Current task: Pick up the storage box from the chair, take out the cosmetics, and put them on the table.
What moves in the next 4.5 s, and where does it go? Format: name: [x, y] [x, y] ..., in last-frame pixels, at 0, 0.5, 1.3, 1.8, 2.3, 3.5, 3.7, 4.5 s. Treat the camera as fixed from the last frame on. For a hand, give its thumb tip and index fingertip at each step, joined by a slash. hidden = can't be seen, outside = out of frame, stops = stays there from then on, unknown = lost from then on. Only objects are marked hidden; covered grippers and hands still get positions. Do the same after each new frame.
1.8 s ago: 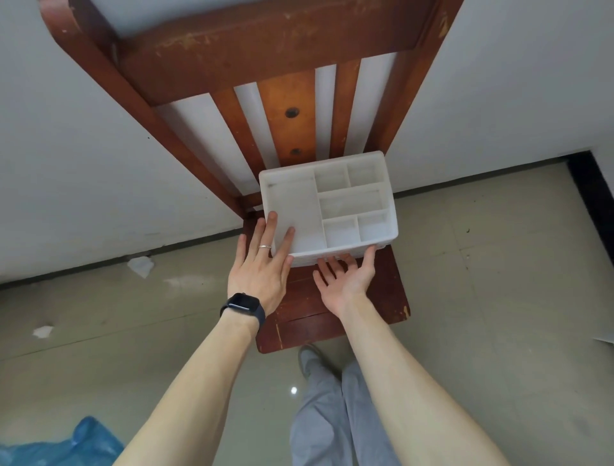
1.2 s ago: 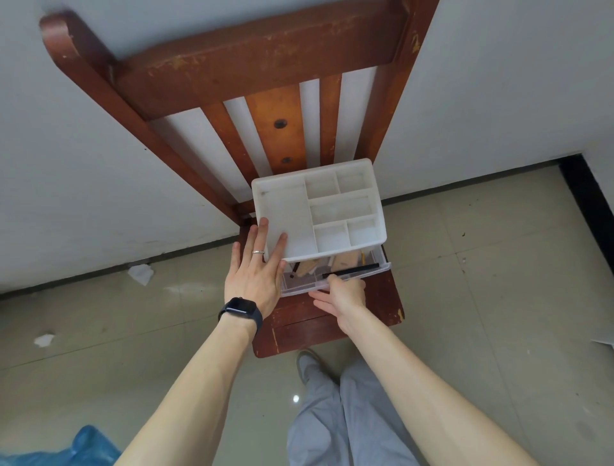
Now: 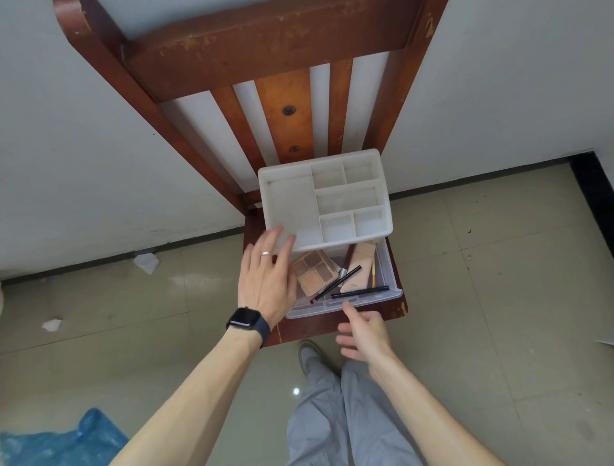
brown square eyeshadow palette: [315, 272] [315, 270] [308, 276] [280, 279] [28, 397] hidden hidden hidden
beige cosmetic tube: [359, 267] [354, 261] [355, 268] [372, 292] [399, 323] hidden hidden hidden
left hand: [289, 271]/[290, 239] [310, 298]/[307, 259] [318, 298]/[312, 260] [297, 291]/[302, 270] [232, 293]/[227, 222] unknown
right hand: [344, 302]/[349, 317] [360, 279]/[373, 266] [363, 269]/[366, 275] [385, 294]/[371, 297] [369, 235]/[370, 216] unknown

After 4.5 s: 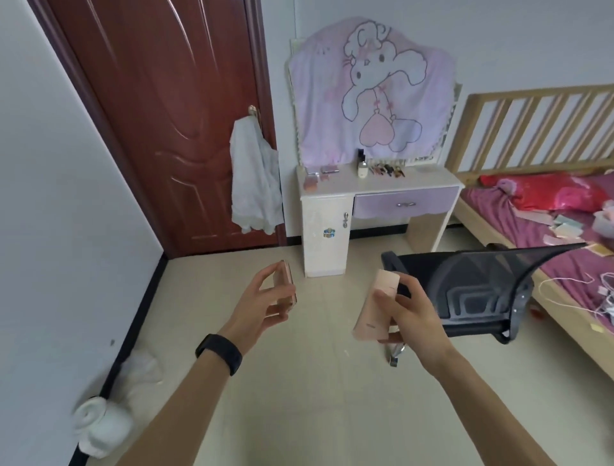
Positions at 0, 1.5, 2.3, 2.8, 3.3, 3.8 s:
brown square eyeshadow palette: [285, 284] [335, 148] [333, 149] [338, 150] stops
beige cosmetic tube: [376, 306] [367, 168] [363, 169] [364, 167] [364, 173] [364, 175]
left hand: [297, 292]/[288, 266] [340, 156]/[335, 155] [337, 156]/[332, 157] [341, 156]/[336, 158] stops
right hand: [377, 292]/[384, 278] [364, 168]/[367, 170] [366, 174]/[364, 174] [363, 174]/[362, 170] [364, 179]/[363, 178] [366, 180]/[364, 178]

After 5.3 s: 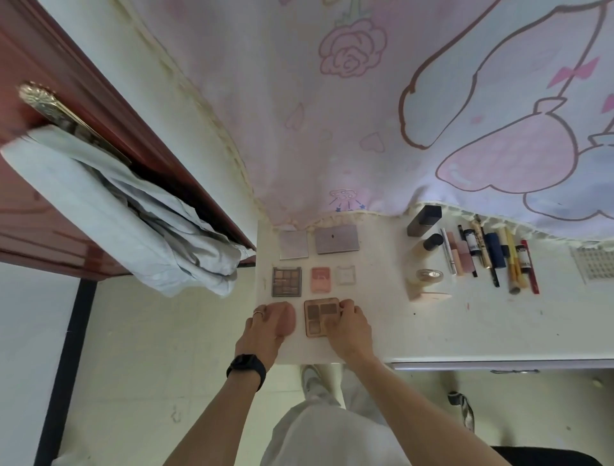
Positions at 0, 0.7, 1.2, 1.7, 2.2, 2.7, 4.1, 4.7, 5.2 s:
round pink compact: [281, 318] [281, 323] [289, 354] hidden hidden hidden hidden hidden hidden
left hand: [278, 335]/[279, 304] [265, 335]/[281, 298] [473, 390]/[496, 367] unknown
right hand: [333, 317]/[339, 309] [349, 329]/[360, 324] outside unknown

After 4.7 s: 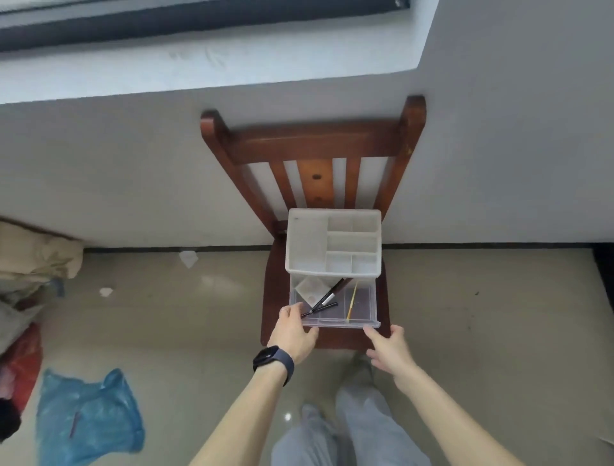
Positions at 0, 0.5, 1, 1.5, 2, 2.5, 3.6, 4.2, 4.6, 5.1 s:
small clear square makeup case: [313, 290] [318, 290] [314, 291] [283, 300] [285, 300] [275, 300] outside hidden hidden hidden
lettered brown cosmetic pen: [337, 290] [337, 290] [337, 290] [344, 286] [331, 288] [330, 310] [225, 448] hidden hidden hidden
thin yellow makeup brush: [352, 302] [352, 302] [352, 302] hidden hidden hidden [226, 465] hidden hidden hidden
left hand: [316, 326]/[304, 304] [323, 302]/[303, 282] [317, 295]/[301, 288] [288, 297]/[283, 295] [288, 297]/[283, 295] [275, 300]/[270, 298] outside unknown
right hand: [364, 326]/[390, 323] [363, 325]/[374, 317] [358, 307]/[370, 304] [338, 297]/[356, 293] [349, 302]/[348, 292] [342, 327]/[340, 323] outside unknown

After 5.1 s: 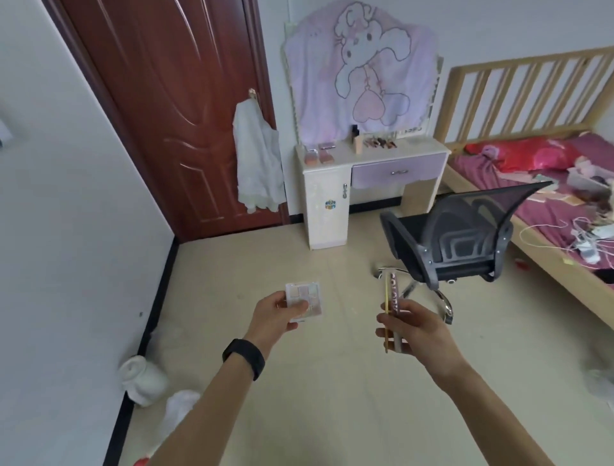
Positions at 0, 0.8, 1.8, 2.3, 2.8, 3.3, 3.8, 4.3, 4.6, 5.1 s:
small clear square makeup case: [303, 301] [279, 166] [329, 148] [337, 148] [341, 153] [342, 157] stops
lettered brown cosmetic pen: [395, 309] [321, 158] [359, 132] [361, 137] [368, 142] [369, 145] [372, 137] [364, 130] [364, 128] [393, 131]
thin yellow makeup brush: [387, 311] [318, 162] [358, 140] [361, 146] [368, 152] [369, 156] [372, 146] [365, 139] [360, 138] [360, 138]
left hand: [306, 304]/[305, 297] [280, 168]/[279, 165] [327, 149]/[326, 148] [334, 148]/[334, 147] [338, 154]/[335, 153] [339, 160]/[336, 155] [343, 159]/[338, 154] [344, 160]/[343, 154] stops
right hand: [381, 319]/[382, 311] [320, 174]/[322, 172] [357, 148]/[358, 148] [360, 153]/[361, 153] [366, 158]/[367, 158] [368, 161]/[369, 161] [371, 151]/[372, 153] [365, 142]/[366, 143] [366, 139]/[365, 141] [397, 139]/[399, 143]

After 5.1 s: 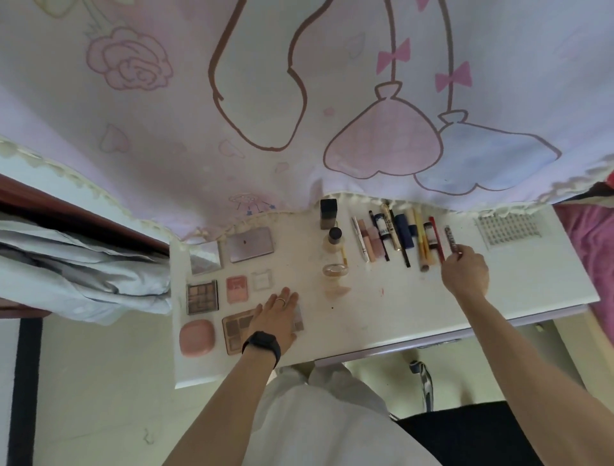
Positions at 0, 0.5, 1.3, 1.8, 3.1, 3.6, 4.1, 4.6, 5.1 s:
lettered brown cosmetic pen: [452, 243] [440, 236] [439, 231] [440, 243] hidden hidden hidden hidden hidden
right hand: [458, 254]/[458, 249] [446, 248]/[437, 244] [435, 255]/[443, 241] [369, 343]/[366, 325] unknown

